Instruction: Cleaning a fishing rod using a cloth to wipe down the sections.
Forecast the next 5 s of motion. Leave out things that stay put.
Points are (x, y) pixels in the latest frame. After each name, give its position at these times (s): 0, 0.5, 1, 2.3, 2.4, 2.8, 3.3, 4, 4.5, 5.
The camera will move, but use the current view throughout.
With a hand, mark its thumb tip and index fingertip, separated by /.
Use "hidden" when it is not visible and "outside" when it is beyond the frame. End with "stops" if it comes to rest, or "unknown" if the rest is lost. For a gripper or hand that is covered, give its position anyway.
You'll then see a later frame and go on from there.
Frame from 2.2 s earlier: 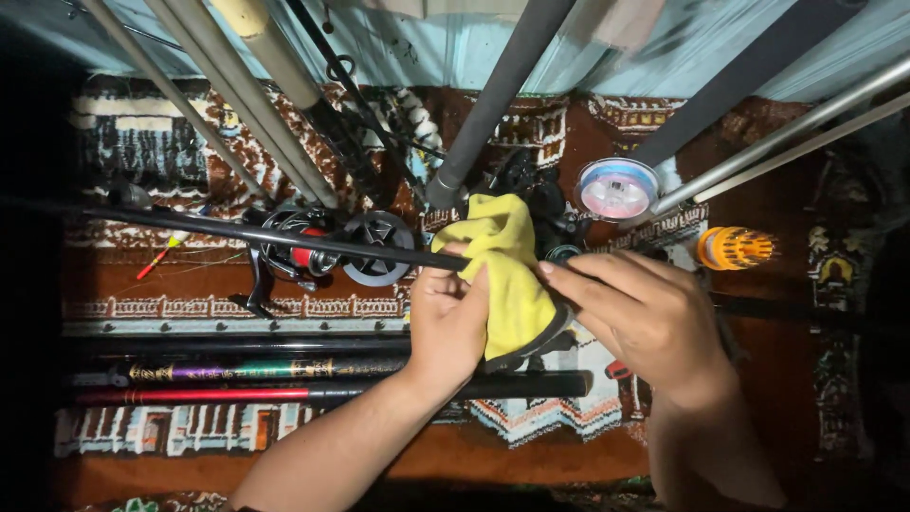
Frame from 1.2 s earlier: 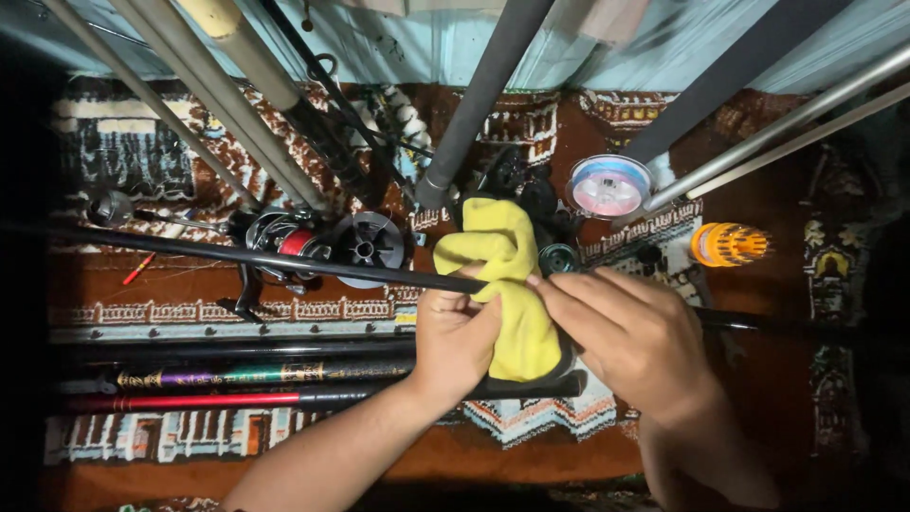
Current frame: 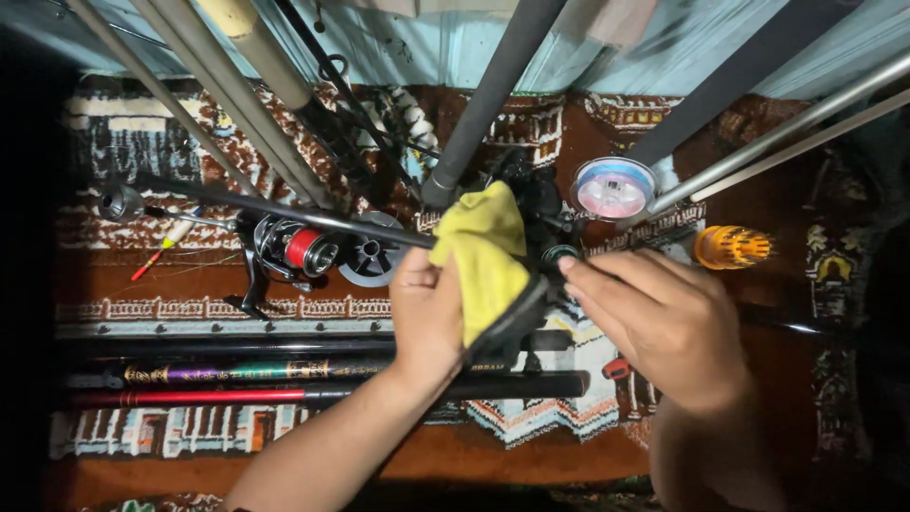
yellow microfiber cloth: (486, 267) (509, 278) (519, 289) (502, 266) (507, 268) (521, 279) (539, 299) (500, 268) (507, 272) (504, 275)
black telescopic fishing rod: (540, 266) (591, 288) (627, 303) (665, 298) (672, 301) (693, 314) (710, 315) (661, 303) (636, 300) (590, 292)
left hand: (467, 252)/(467, 248) (512, 282)/(514, 269) (518, 288)/(521, 273) (493, 259)/(502, 270) (496, 260)/(506, 271) (530, 286)/(526, 290) (558, 317)/(563, 284) (478, 256)/(491, 247) (496, 273)/(506, 260) (494, 274)/(499, 261)
right hand: (568, 279)/(559, 268) (571, 288)/(545, 279) (575, 292)/(549, 286) (567, 291)/(559, 272) (561, 292)/(554, 271) (560, 302)/(552, 278) (555, 289)/(570, 279) (571, 286)/(550, 271) (572, 286)/(543, 274) (562, 290)/(543, 277)

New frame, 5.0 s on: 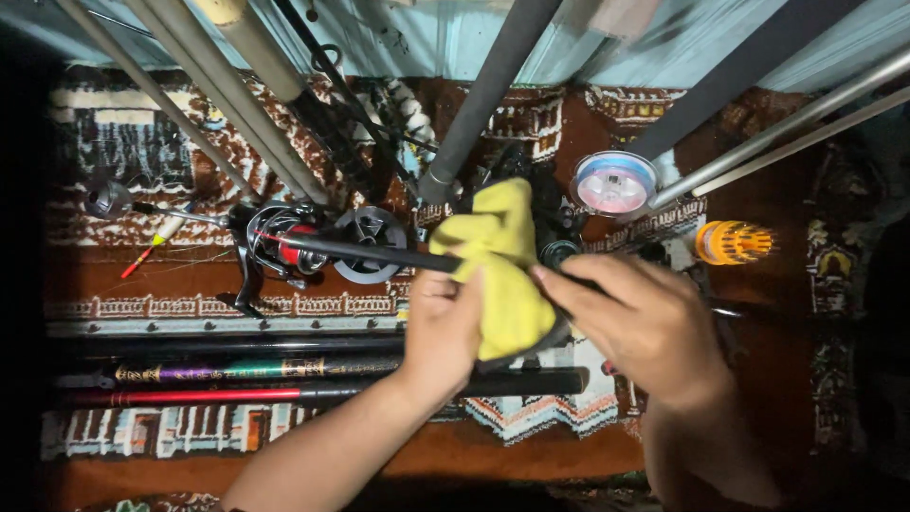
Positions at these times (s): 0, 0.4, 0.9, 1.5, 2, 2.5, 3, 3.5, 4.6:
yellow microfiber cloth: (502, 272) (510, 279) (507, 276) (497, 271) (507, 271) (514, 280) (516, 280) (489, 269) (518, 282)
black telescopic fishing rod: (590, 289) (557, 286) (495, 275) (450, 265) (459, 269) (462, 278) (462, 277) (507, 263) (575, 289)
left hand: (492, 271)/(497, 258) (502, 280)/(511, 264) (499, 271)/(511, 263) (480, 266)/(490, 258) (504, 279)/(510, 268) (515, 289)/(516, 276) (521, 286)/(521, 270) (471, 257)/(462, 259) (521, 282)/(524, 275)
right hand: (561, 288)/(542, 274) (566, 290)/(544, 283) (572, 280)/(540, 276) (568, 281)/(553, 270) (565, 288)/(549, 274) (562, 292)/(539, 282) (568, 287)/(542, 278) (570, 280)/(561, 269) (576, 285)/(544, 278)

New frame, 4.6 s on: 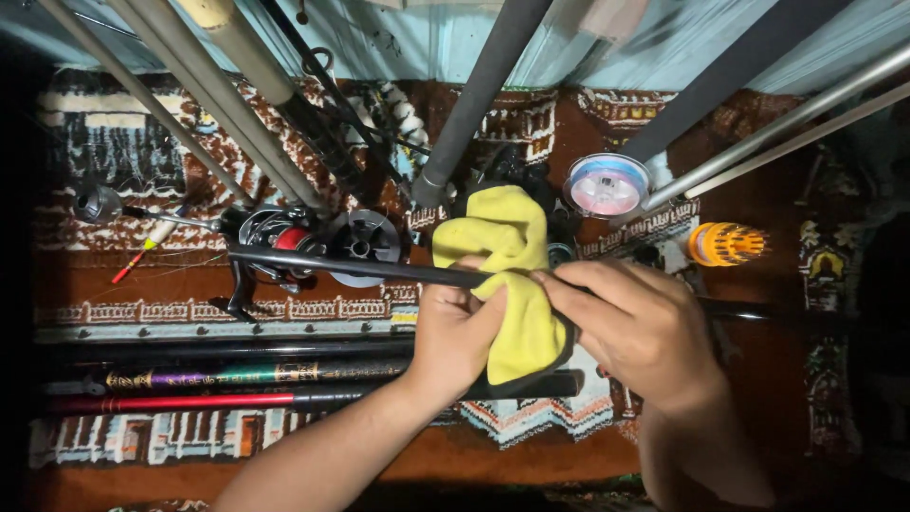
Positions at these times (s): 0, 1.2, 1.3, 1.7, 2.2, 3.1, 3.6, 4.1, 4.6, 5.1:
yellow microfiber cloth: (512, 284) (512, 281) (498, 274) (506, 277) (513, 281) (519, 277) (520, 278) (524, 290) (488, 273) (458, 266)
black telescopic fishing rod: (569, 292) (633, 299) (641, 293) (654, 296) (669, 303) (699, 311) (704, 313) (709, 316) (658, 299) (595, 276)
left hand: (515, 284)/(518, 278) (508, 279)/(513, 278) (493, 271)/(494, 256) (502, 277)/(505, 268) (508, 287)/(508, 276) (526, 288)/(536, 277) (528, 287)/(540, 285) (539, 302)/(538, 274) (469, 260)/(474, 244) (460, 269)/(439, 244)
right hand: (569, 287)/(537, 281) (588, 287)/(538, 278) (559, 292)/(549, 273) (562, 285)/(545, 271) (579, 285)/(539, 275) (568, 287)/(557, 294) (563, 295)/(561, 288) (557, 283)/(546, 269) (557, 283)/(542, 261) (557, 289)/(560, 257)

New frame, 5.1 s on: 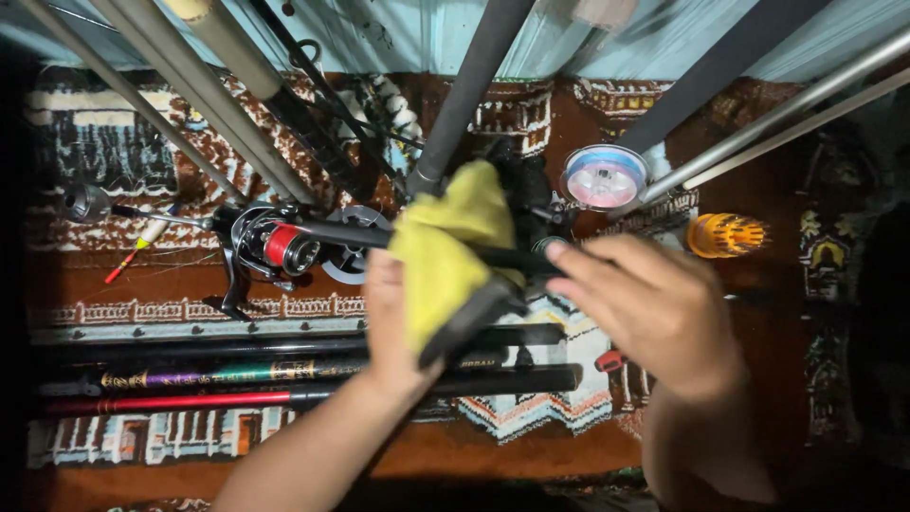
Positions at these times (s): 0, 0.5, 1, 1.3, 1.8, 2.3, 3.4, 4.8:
yellow microfiber cloth: (452, 263) (446, 260) (432, 260) (493, 277) (495, 274) (476, 271) (512, 286) (512, 280)
black telescopic fishing rod: (590, 272) (522, 264) (476, 253) (442, 270) (441, 268) (429, 262) (463, 285) (502, 280)
left hand: (454, 266)/(432, 241) (433, 251)/(427, 245) (411, 244)/(399, 245) (487, 269)/(495, 258) (487, 268)/(498, 266) (454, 255)/(461, 244) (515, 293)/(509, 274) (518, 284)/(518, 266)
right hand: (552, 285)/(554, 253) (545, 287)/(551, 255) (551, 278)/(558, 248) (569, 269)/(529, 263) (573, 270)/(531, 260) (545, 281)/(548, 257) (561, 290)/(535, 280) (569, 275)/(537, 271)

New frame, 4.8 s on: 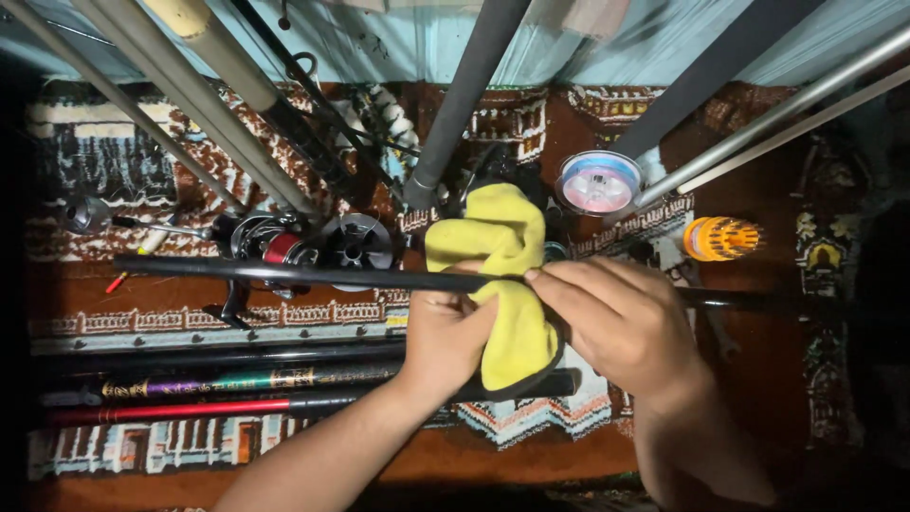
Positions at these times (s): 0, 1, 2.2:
yellow microfiber cloth: (508, 284) (485, 274) (524, 287)
black telescopic fishing rod: (498, 284) (588, 286) (692, 321)
left hand: (513, 289)/(514, 270) (481, 277)/(475, 266) (525, 293)/(540, 261)
right hand: (562, 279)/(531, 276) (551, 295)/(554, 274) (560, 314)/(549, 287)

